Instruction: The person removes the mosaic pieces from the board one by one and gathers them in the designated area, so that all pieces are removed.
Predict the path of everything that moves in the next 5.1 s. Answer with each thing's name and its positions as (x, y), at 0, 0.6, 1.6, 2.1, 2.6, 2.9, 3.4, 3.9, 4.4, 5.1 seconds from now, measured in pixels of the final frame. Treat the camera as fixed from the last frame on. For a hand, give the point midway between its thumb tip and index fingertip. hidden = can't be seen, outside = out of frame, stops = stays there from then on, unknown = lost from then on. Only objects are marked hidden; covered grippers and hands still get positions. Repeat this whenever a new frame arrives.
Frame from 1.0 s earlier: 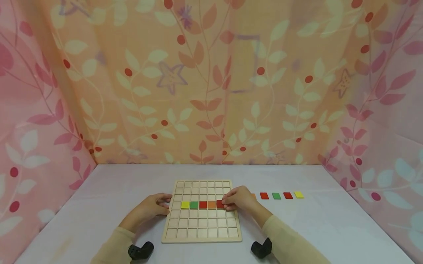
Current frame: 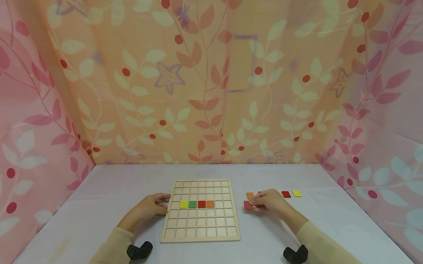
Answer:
right hand: (249, 203) (255, 205) (255, 206) (252, 201) (230, 201) (222, 200) (214, 202) stops

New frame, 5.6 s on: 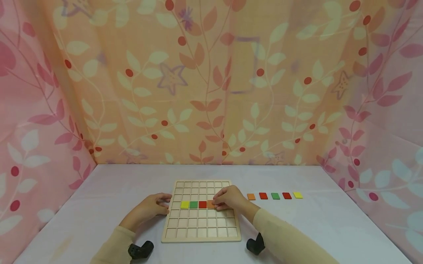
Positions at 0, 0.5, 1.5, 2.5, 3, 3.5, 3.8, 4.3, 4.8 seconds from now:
orange square mosaic tile: (211, 205) (213, 203) (240, 201) (262, 206) (268, 208) stops
right hand: (211, 203) (213, 201) (240, 199) (264, 204) (270, 205) (270, 206) (270, 206) (269, 203) (247, 200)

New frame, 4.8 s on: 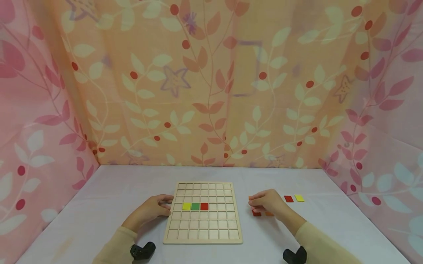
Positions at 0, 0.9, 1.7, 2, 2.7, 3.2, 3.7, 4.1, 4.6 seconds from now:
red square mosaic tile: (204, 207) (204, 207) (204, 207) (204, 207) (204, 206) (204, 206) (205, 206) (212, 206) (223, 206)
right hand: (249, 203) (219, 205) (207, 206) (206, 206) (205, 207) (205, 205) (205, 204) (212, 203) (224, 204)

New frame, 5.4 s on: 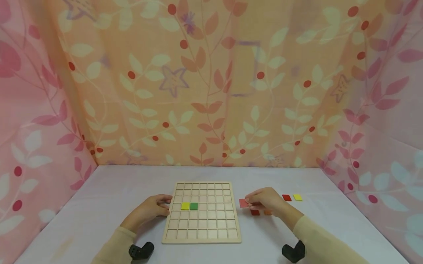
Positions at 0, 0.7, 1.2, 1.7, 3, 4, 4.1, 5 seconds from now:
red square mosaic tile: (244, 203) (265, 205) (278, 207) (281, 209) stops
right hand: (246, 201) (266, 203) (279, 206) (283, 207) (274, 200) (219, 203) (216, 204) (199, 206)

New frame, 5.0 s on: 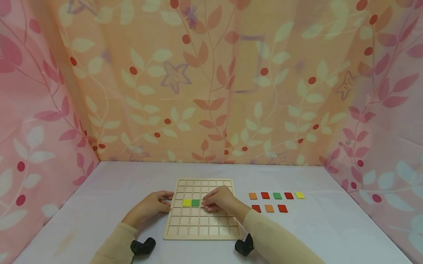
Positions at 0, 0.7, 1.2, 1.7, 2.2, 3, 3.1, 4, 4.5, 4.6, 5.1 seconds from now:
green square mosaic tile: (196, 203) (196, 203) (195, 203) (195, 203) (195, 203) (195, 202) (195, 203) (212, 202) (225, 201) (229, 201) (243, 202)
right hand: (201, 203) (197, 204) (196, 203) (196, 203) (196, 201) (195, 200) (196, 200) (213, 199) (226, 198) (229, 199) (243, 199)

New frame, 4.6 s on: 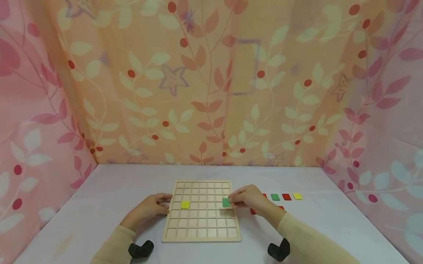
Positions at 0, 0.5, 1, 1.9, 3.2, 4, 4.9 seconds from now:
green square mosaic tile: (227, 202) (241, 203) (256, 205) (277, 206) (292, 209) stops
right hand: (228, 200) (242, 200) (256, 202) (278, 204) (294, 205) (292, 199) (229, 197)

